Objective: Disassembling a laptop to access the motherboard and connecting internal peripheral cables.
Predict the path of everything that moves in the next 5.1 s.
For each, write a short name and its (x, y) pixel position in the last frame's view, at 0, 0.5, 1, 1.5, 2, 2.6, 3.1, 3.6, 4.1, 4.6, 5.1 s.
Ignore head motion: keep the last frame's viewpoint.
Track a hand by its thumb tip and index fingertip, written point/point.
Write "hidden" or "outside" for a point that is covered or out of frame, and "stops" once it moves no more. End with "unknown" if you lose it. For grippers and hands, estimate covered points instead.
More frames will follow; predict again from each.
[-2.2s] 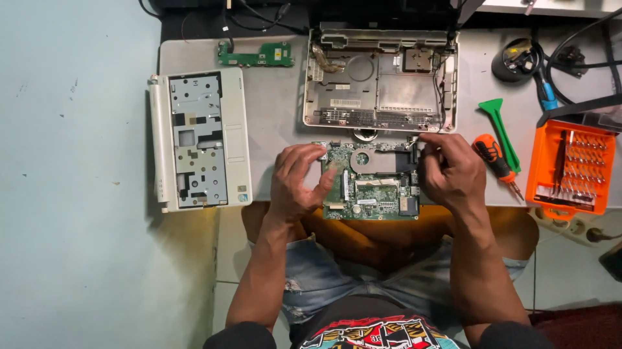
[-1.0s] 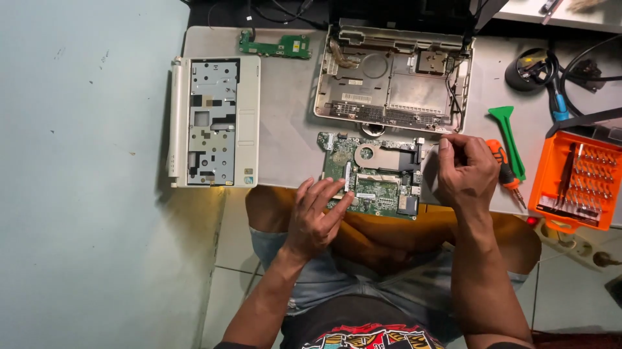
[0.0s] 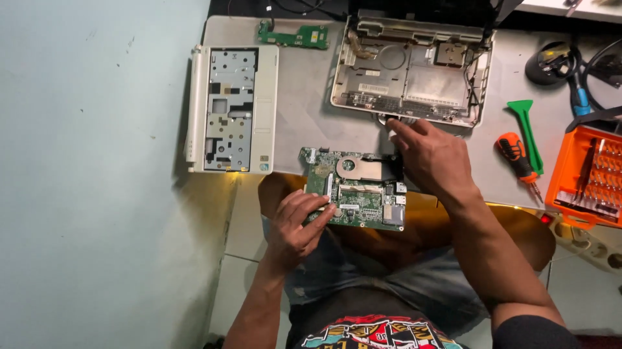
green laptop motherboard: (356, 189) (355, 181) (367, 171) stops
small silver cooling fan with green sticker: (388, 121) (398, 137) (399, 166) (396, 171) (388, 171) (382, 154) (369, 153) stops
left hand: (329, 217)/(338, 205) (327, 212)/(332, 200) (346, 211)/(348, 190) (353, 210)/(349, 188) (352, 208)/(349, 188) (351, 209)/(350, 191) (353, 209)/(350, 187) (363, 197)/(351, 165) (362, 194)/(352, 165) (361, 190)/(353, 166) (346, 172)/(353, 160)
right hand: (402, 137)/(390, 126) (414, 148)/(417, 139) (421, 156)/(423, 151) (394, 182)/(413, 154) (392, 171)/(403, 159) (383, 174)/(383, 137) (377, 171)/(366, 145) (381, 169)/(364, 149) stops

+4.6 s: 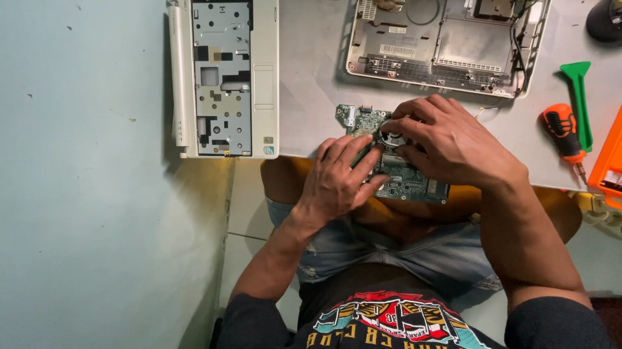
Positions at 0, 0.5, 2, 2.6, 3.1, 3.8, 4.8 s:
small silver cooling fan with green sticker: (392, 136) (392, 135) (393, 130) stops
left hand: (385, 176)/(377, 149) (368, 155)/(377, 143) (368, 166)/(380, 146) (387, 147)/(398, 123) (364, 163)/(383, 142) (394, 150)/(389, 119) (394, 133)/(399, 111)
right hand: (408, 149)/(390, 128) (407, 148)/(389, 128) (454, 160)/(458, 124) (470, 177)/(477, 151) (469, 177)/(477, 156) (464, 174)/(471, 155) (456, 174)/(464, 157)

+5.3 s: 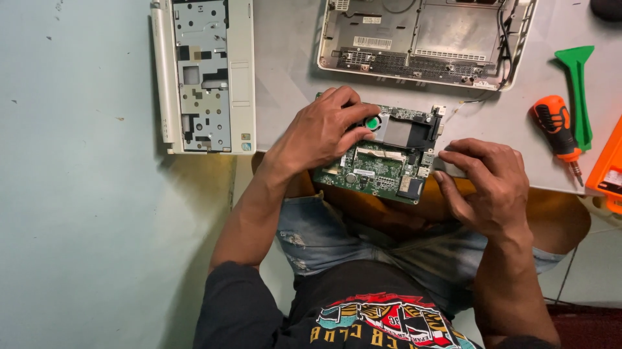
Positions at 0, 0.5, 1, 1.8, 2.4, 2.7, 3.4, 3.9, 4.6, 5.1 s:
green laptop motherboard: (379, 151) (380, 150) (379, 151) (371, 143) (379, 141) (380, 136) (387, 140) (382, 141) (409, 150) (412, 193)
small silver cooling fan with green sticker: (373, 124) (375, 125) (375, 123) (370, 110) (379, 107) (377, 105) (379, 110) (375, 114) (385, 126) (381, 203)
left hand: (369, 132)/(377, 110) (370, 134)/(382, 109) (322, 167)/(309, 139) (320, 171)/(312, 149) (332, 162)/(336, 149) (338, 158)/(335, 146) (336, 164)/(336, 153) (338, 171)/(333, 165) (386, 224)/(370, 203) (323, 183)/(374, 179)
right hand: (438, 172)/(444, 155) (439, 173)/(443, 155) (443, 172)/(446, 153) (448, 146)/(446, 138) (442, 152)/(445, 141) (436, 154)/(445, 134) (445, 162)/(456, 139) (445, 158)/(453, 132) (434, 189)/(448, 168) (478, 164)/(454, 156)

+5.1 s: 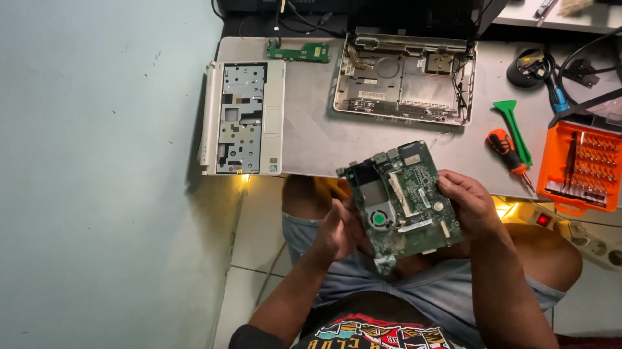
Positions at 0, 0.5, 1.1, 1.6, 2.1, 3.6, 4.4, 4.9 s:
green laptop motherboard: (403, 204) (405, 172) (475, 168) (401, 75) (386, 71) (384, 62) (386, 65) (391, 66)
small silver cooling fan with green sticker: (379, 218) (397, 191) (466, 190) (404, 89) (390, 85) (388, 77) (391, 79) (397, 82)
left hand: (337, 192)/(375, 189) (384, 195)/(386, 185) (387, 189)/(387, 165) (330, 98)/(326, 81) (330, 100)/(328, 85) (332, 102)/(333, 88) (333, 103)/(334, 89) (331, 93)/(324, 84)
right hand: (446, 183)/(429, 180) (488, 214)/(442, 180) (498, 219)/(500, 200) (444, 81)/(440, 68) (424, 76)/(421, 64) (420, 62)/(420, 48) (419, 65)/(424, 56) (427, 71)/(428, 59)

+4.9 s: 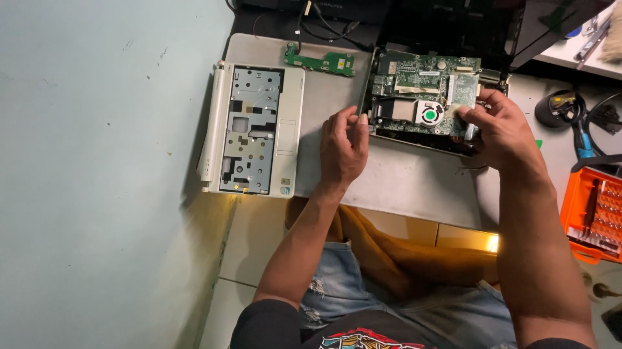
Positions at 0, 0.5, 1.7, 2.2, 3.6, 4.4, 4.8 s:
green laptop motherboard: (426, 96) (461, 127) (418, 175) (428, 199) (407, 176) (424, 219) (428, 207)
small silver cooling fan with green sticker: (430, 114) (456, 154) hidden hidden hidden hidden hidden
left hand: (365, 122)/(356, 109) (360, 168)/(374, 159) (362, 189)/(385, 181) (369, 224)/(400, 209) (366, 205)/(389, 205) (368, 230)/(368, 200) (382, 225)/(350, 196)
right hand: (466, 110)/(467, 95) (505, 155)/(533, 136) (489, 204)/(470, 182) (454, 215)/(467, 188) (426, 187)/(452, 164) (582, 260)/(456, 195) (478, 196)/(484, 216)

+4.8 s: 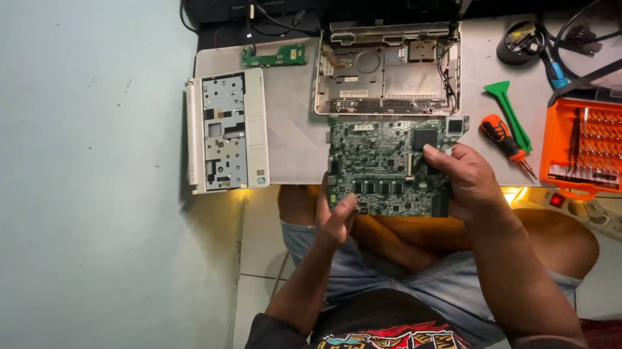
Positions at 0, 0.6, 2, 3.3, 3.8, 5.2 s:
green laptop motherboard: (391, 167) (410, 86) (378, 73) (434, 97) (430, 90) (392, 117)
left hand: (353, 193)/(326, 173) (326, 107)/(320, 90) (319, 103)/(320, 93) (315, 101)/(311, 88) (327, 72)/(329, 56) (338, 91)/(335, 83)
right hand: (427, 144)/(439, 163) (449, 63)/(449, 64) (400, 50)/(419, 59) (476, 82)/(475, 79) (471, 73)/(466, 69) (407, 156)/(400, 157)

